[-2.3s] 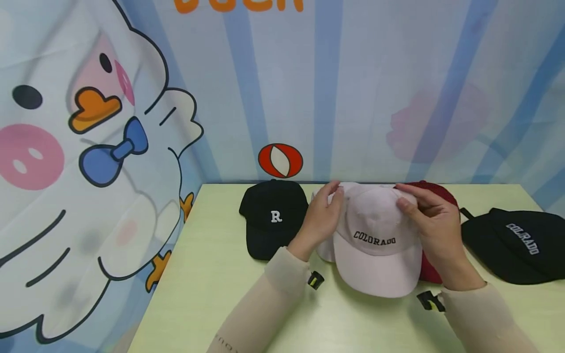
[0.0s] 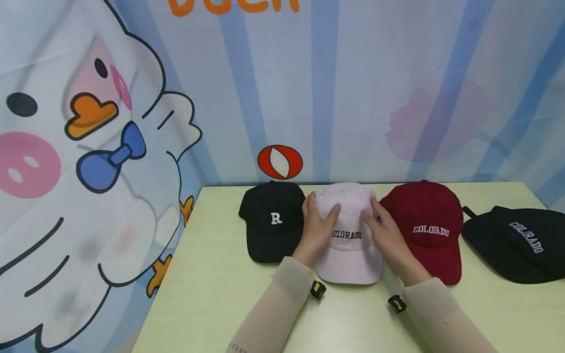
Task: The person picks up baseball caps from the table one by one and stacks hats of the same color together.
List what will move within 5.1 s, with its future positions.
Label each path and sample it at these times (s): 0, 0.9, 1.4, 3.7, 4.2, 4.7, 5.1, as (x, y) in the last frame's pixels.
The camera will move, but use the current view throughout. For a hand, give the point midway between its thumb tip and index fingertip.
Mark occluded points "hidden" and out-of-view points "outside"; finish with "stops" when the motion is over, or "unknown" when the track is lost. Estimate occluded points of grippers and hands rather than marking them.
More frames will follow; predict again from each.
black Colorado baseball cap: (521, 243) (521, 243) (521, 243) hidden hidden hidden (466, 211)
left hand: (321, 196) (325, 193) (370, 196) (474, 250) (474, 254) (429, 246) (370, 218)
right hand: (361, 200) (368, 205) (412, 210) unknown

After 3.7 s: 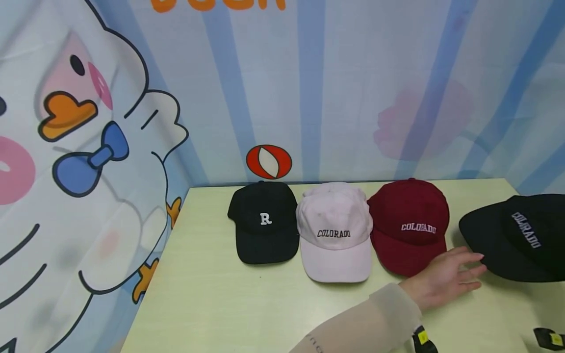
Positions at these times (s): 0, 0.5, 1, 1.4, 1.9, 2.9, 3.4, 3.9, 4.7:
black Colorado baseball cap: hidden hidden hidden (451, 209) (388, 227) (304, 240) (280, 239) (261, 231) (263, 229)
left hand: (459, 246) (459, 250) (416, 244) (359, 217) (338, 188) (277, 202) (252, 199) (236, 193) (238, 196)

